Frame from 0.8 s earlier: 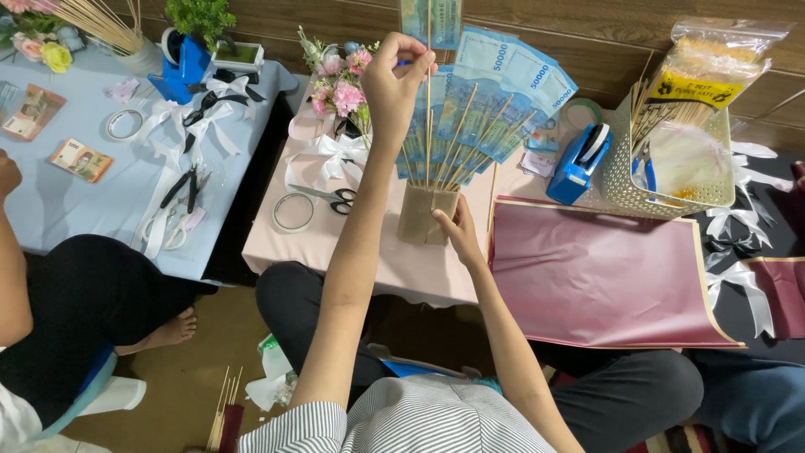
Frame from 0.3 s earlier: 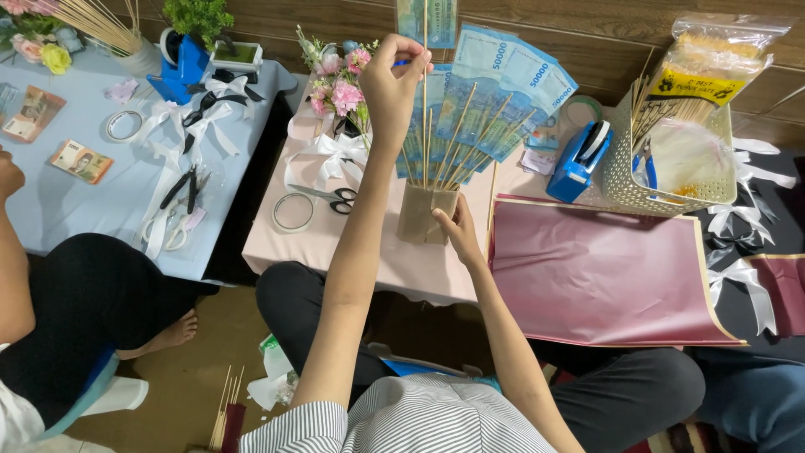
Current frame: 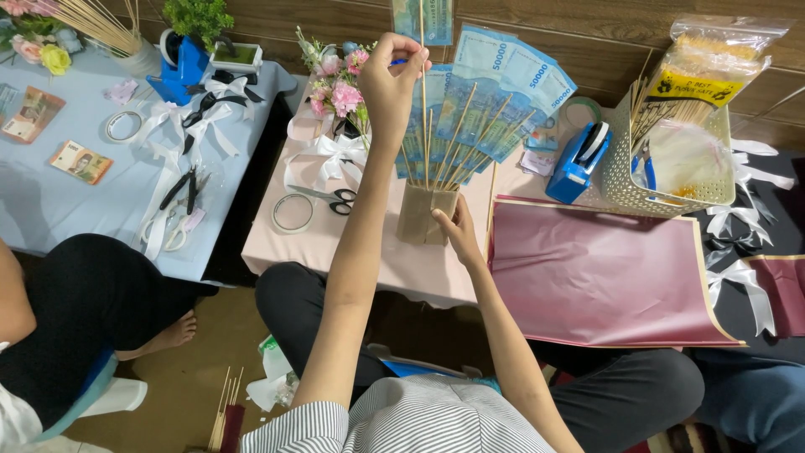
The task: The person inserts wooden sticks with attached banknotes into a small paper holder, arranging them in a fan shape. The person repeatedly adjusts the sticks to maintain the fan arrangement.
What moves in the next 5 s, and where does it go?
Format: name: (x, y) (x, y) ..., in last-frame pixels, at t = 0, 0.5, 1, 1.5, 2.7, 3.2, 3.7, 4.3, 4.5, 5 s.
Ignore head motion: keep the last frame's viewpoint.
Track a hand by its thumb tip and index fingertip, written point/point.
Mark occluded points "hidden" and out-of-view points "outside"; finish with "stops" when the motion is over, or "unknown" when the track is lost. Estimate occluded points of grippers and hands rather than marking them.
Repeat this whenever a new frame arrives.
wooden stick with blue banknote: (421, 23) (423, 24) (420, 22) (417, 20) (417, 15) (427, 20) (432, 23) (433, 26) (430, 32) (429, 44)
left hand: (423, 49)/(421, 54) (424, 50)/(421, 55) (421, 48)/(420, 53) (419, 42)/(417, 48) (418, 42)/(417, 47) (429, 48)/(425, 52) (433, 53)/(429, 57) (436, 55)/(432, 59) (432, 62)/(429, 65) (432, 74)/(430, 80)

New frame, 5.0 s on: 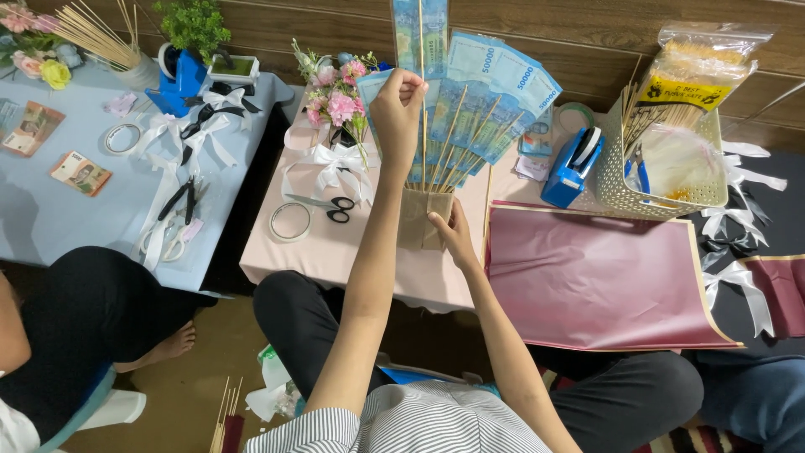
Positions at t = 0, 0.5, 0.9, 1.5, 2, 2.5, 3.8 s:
wooden stick with blue banknote: (420, 53) (417, 67) (424, 77) (421, 89) (421, 100) (420, 110) (427, 115)
left hand: (424, 82)/(422, 88) (422, 102)/(418, 105) (426, 109)/(421, 110) (422, 121)/(413, 117) (424, 130)/(416, 133) (423, 139)/(417, 140) (426, 142)/(416, 139)

